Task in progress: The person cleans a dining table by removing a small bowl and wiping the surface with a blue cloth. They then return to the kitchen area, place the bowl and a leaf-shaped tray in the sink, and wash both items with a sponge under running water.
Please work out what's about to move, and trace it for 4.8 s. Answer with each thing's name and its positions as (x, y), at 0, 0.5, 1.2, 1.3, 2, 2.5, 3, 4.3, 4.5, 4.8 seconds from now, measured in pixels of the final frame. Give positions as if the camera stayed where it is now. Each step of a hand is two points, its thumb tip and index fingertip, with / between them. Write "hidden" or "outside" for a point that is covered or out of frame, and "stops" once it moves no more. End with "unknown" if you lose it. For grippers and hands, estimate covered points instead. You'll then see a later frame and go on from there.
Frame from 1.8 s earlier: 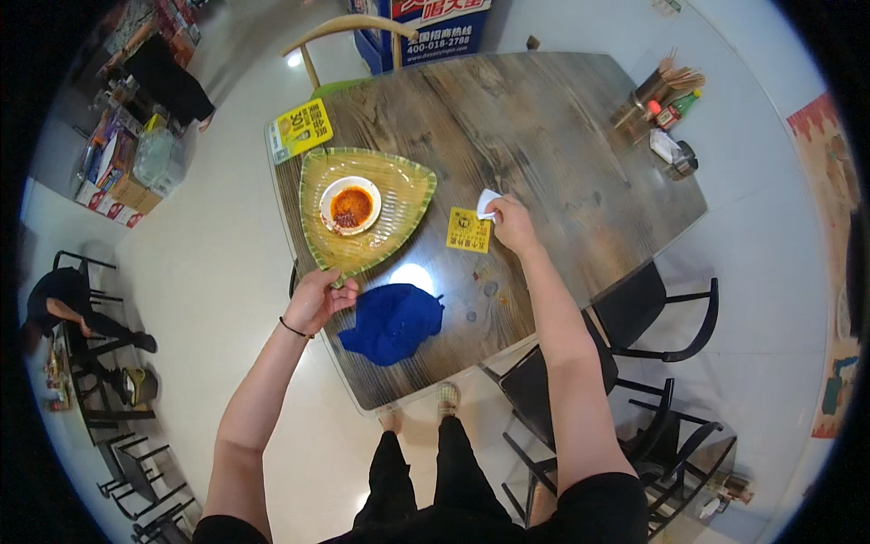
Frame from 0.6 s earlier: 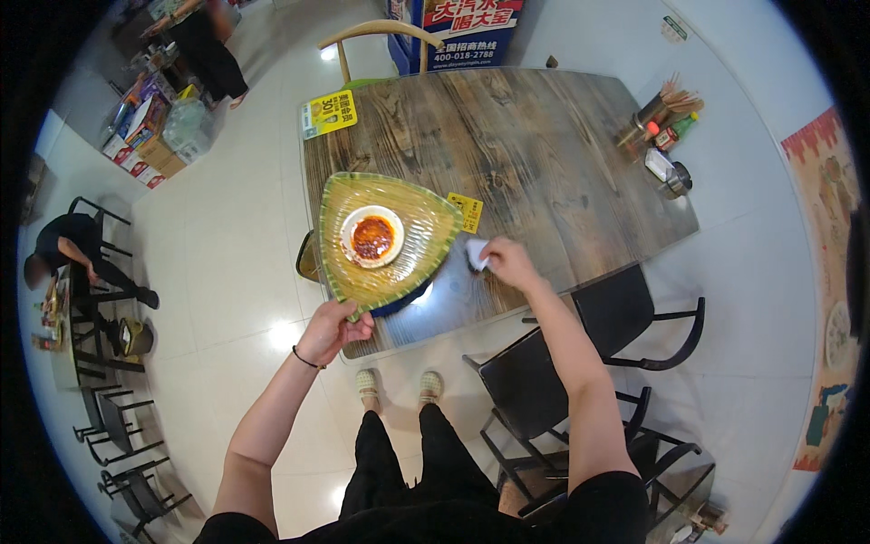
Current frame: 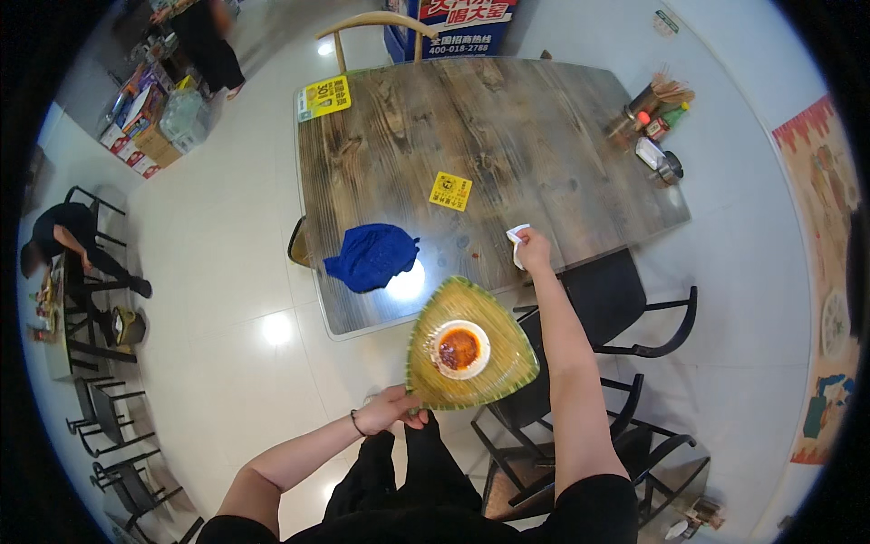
green-yellow leaf-shaped tray: (468, 350) (464, 367) (458, 351) (456, 352) (396, 380) (331, 378) (306, 372) (252, 361) (251, 371) (256, 371)
small white bowl with red sauce: (459, 350) (459, 369) (451, 350) (449, 350) (392, 380) (327, 382) (301, 377) (245, 364) (241, 375) (245, 375)
white paper napkin: (518, 241) (473, 238) (461, 281) (456, 305) (330, 298) (314, 235) (290, 260) hidden hidden hidden
blue cloth: (372, 257) (372, 257) (372, 257) (372, 257) (372, 257) (372, 257) (372, 257) (485, 379) (544, 358) (539, 353)
left hand: (419, 397)/(425, 405) (426, 407)/(431, 412) (423, 389)/(428, 394) (421, 390)/(426, 396) (368, 420)/(376, 423) (320, 424)/(329, 426) (302, 423)/(311, 425) (252, 429)/(265, 435) (255, 443)/(267, 447) (258, 445)/(272, 452)
right hand: (521, 243)/(518, 236) (483, 243)/(477, 240) (470, 286)/(463, 285) (464, 310)/(457, 310) (329, 299)/(320, 285) (310, 232)/(311, 222) (290, 229)/(294, 221) (494, 360)/(503, 348) (567, 342)/(558, 311) (556, 333)/(588, 303)

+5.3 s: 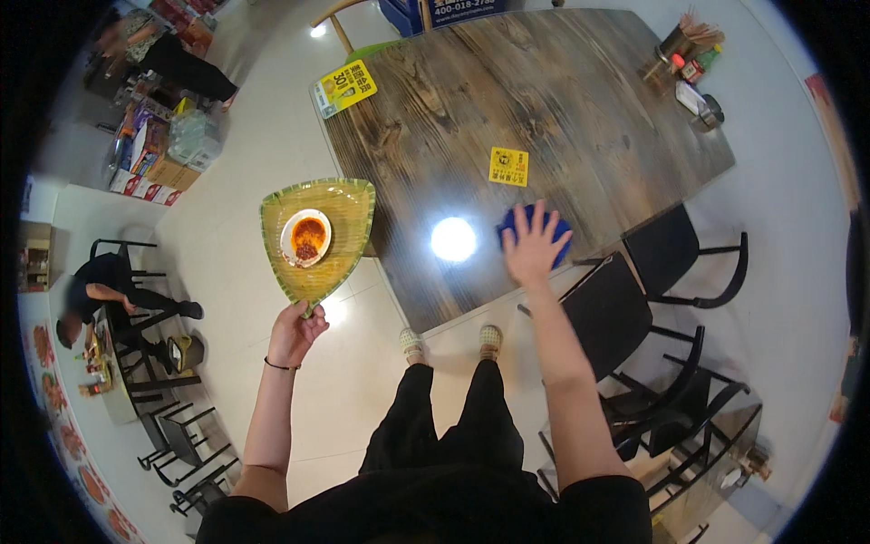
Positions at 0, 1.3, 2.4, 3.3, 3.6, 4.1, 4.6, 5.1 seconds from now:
blue cloth: (533, 237) (557, 238) (418, 250) (602, 321) (506, 359) (550, 159) (385, 187) (472, 274)
right hand: (509, 232)/(521, 207) (529, 233)/(544, 211) (397, 264)/(396, 239) (592, 310)/(610, 297) (483, 364)/(494, 342) (524, 150)/(548, 131) (368, 207)/(361, 187) (451, 290)/(446, 267)

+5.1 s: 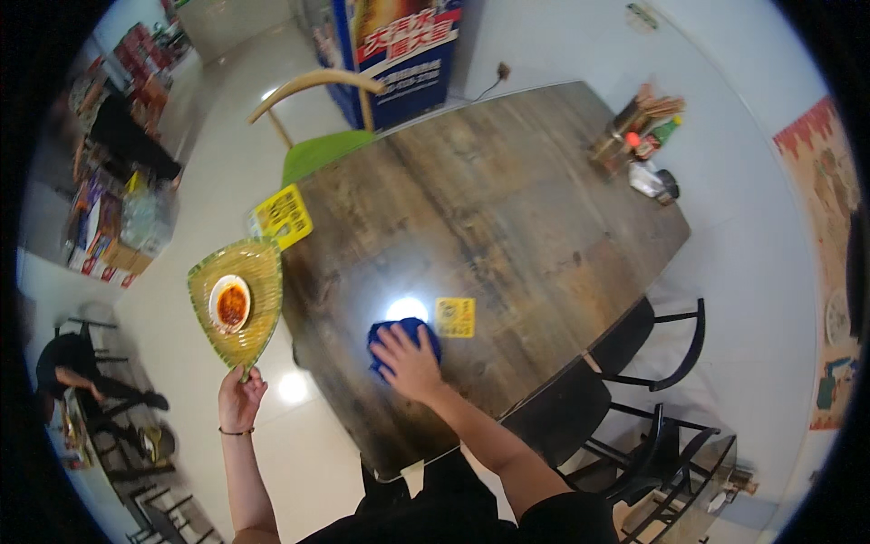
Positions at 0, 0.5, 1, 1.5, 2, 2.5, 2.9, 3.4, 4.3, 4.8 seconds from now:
green-yellow leaf-shaped tray: (238, 299) (241, 296) (231, 303) (249, 260) (293, 255) (245, 314) (193, 394) (208, 367) (233, 268) (242, 272)
small white bowl with red sauce: (230, 303) (233, 301) (224, 309) (241, 264) (284, 257) (236, 315) (186, 395) (201, 369) (226, 267) (236, 266)
blue cloth: (404, 350) (613, 322) (352, 223) (539, 179) (652, 318) (538, 409) (368, 480) (429, 436) (311, 368) (396, 490)
left hand: (238, 365)/(246, 367) (238, 366)/(247, 370) (234, 368)/(244, 369) (239, 332)/(247, 332) (267, 329)/(276, 332) (225, 382)/(237, 384) (186, 440)/(194, 443) (199, 417)/(208, 425) (214, 322)/(224, 328) (214, 302)/(223, 310)
right hand: (385, 367)/(378, 344) (607, 300)/(628, 298) (326, 238)/(328, 212) (517, 168)/(531, 154) (642, 303)/(657, 297) (517, 400)/(538, 385) (342, 477)/(350, 462) (392, 431)/(417, 414) (284, 372)/(293, 350) (392, 473)/(415, 476)

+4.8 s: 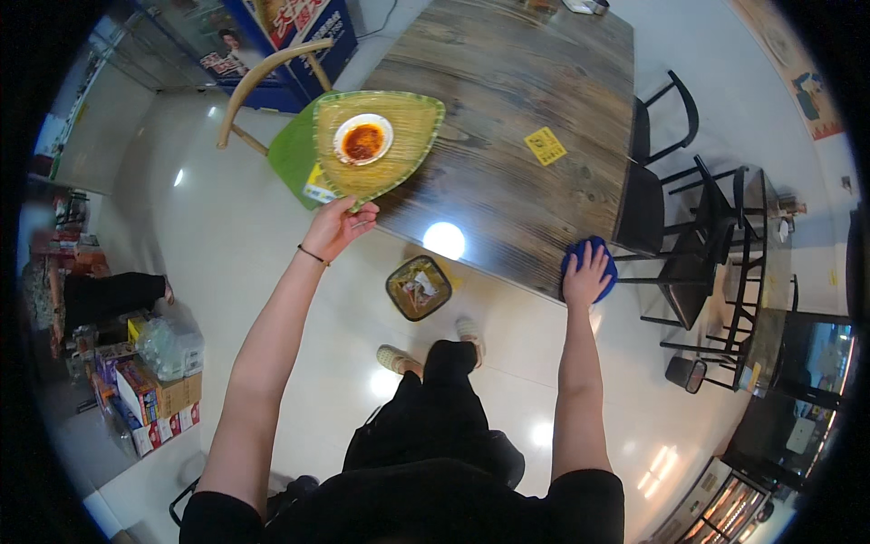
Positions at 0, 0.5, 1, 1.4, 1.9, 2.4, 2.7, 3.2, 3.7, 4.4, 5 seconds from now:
green-yellow leaf-shaped tray: (372, 140) (327, 97) (334, 57) (345, 31) (385, 30) (380, 27) (382, 28) (407, 22) (424, 9) (447, 18) (436, 17)
small white bowl with red sauce: (363, 140) (320, 97) (328, 57) (341, 28) (380, 31) (376, 28) (378, 28) (402, 22) (419, 8) (442, 16) (431, 15)
blue cloth: (589, 269) (438, 213) (364, 125) (397, 84) (396, 123) (404, 136) (403, 136) (434, 90) (484, 41) (615, 163) (560, 143)
left hand: (352, 196)/(364, 200) (306, 146)/(318, 152) (306, 97)/(317, 101) (316, 65)/(325, 70) (348, 63)/(357, 69) (347, 59)/(356, 66) (351, 56)/(358, 62) (372, 45)/(380, 51) (391, 26)/(398, 31) (408, 29)/(414, 34) (395, 29)/(401, 35)
right hand: (574, 256)/(590, 243) (407, 212)/(426, 192) (331, 138)/(344, 114) (366, 87)/(385, 70) (368, 130)/(394, 106) (379, 142)/(404, 119) (379, 141)/(404, 118) (407, 90)/(435, 74) (461, 40)/(473, 29) (612, 144)/(633, 157) (552, 127)/(575, 133)

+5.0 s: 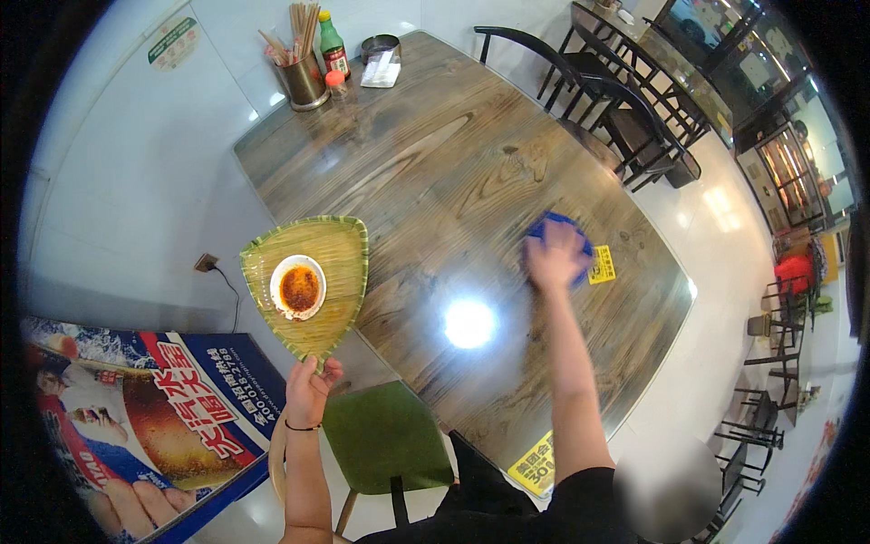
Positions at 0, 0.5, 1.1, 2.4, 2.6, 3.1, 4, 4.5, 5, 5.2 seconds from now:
green-yellow leaf-shaped tray: (306, 282) (315, 366) (397, 369) (311, 391) (297, 404) (267, 428) (273, 431) (321, 476) (408, 507) (417, 516)
small white bowl with red sauce: (298, 287) (307, 373) (388, 376) (308, 399) (295, 413) (268, 437) (272, 439) (320, 483) (405, 513) (415, 522)
blue cloth: (559, 250) (502, 421) (505, 353) (391, 285) (377, 264) (336, 173) (582, 181) (459, 345) (542, 436) (536, 446)
left hand: (310, 358)/(323, 353) (325, 436)/(339, 434) (401, 444)/(409, 440) (360, 441)/(362, 431) (348, 451)/(350, 440) (323, 461)/(325, 449) (330, 473)/(331, 461) (379, 515)/(380, 504) (443, 530)/(446, 517) (452, 537)/(456, 526)
right hand: (534, 243)/(551, 225) (480, 438)/(480, 414) (482, 377)/(481, 347) (388, 313)/(370, 288) (378, 290)/(357, 272) (327, 191)/(315, 174) (554, 169)/(571, 156) (452, 370)/(434, 350) (533, 457)/(521, 445) (536, 462)/(523, 453)

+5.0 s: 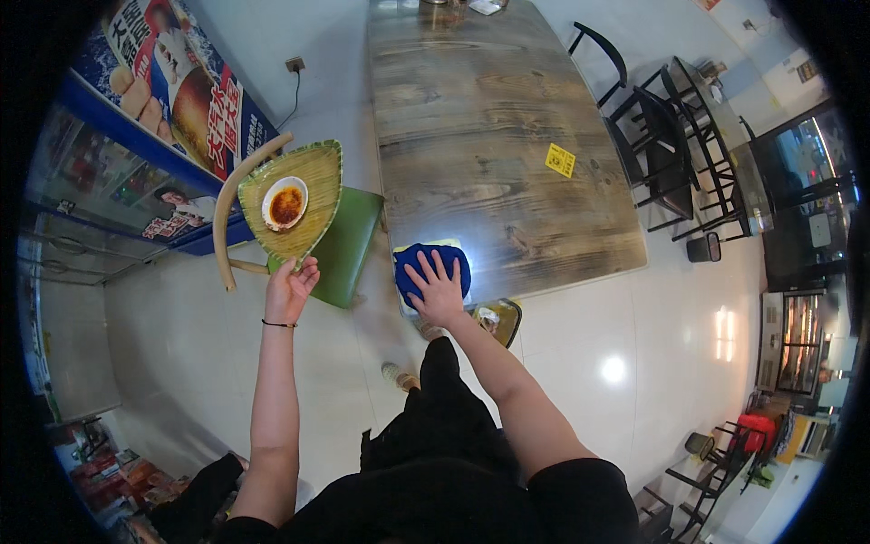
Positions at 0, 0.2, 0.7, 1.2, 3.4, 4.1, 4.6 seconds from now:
green-yellow leaf-shaped tray: (291, 201) (289, 212) (289, 213) (285, 242) (180, 364) (126, 401) (108, 398)
small white bowl with red sauce: (284, 204) (283, 216) (284, 218) (279, 246) (181, 370) (128, 405) (109, 401)
blue cloth: (432, 276) (422, 286) (592, 247) (558, 201) (314, 275) (192, 331) (115, 352)
left hand: (291, 257)/(304, 253) (290, 272)/(303, 269) (297, 277)/(308, 268) (300, 302)/(311, 293) (207, 393)/(213, 386) (145, 420)/(148, 414) (121, 411)/(123, 406)
right hand: (413, 294)/(409, 266) (412, 307)/(407, 280) (569, 251)/(581, 230) (535, 194)/(554, 180) (308, 273)/(305, 262) (182, 331)/(183, 320) (110, 355)/(109, 346)

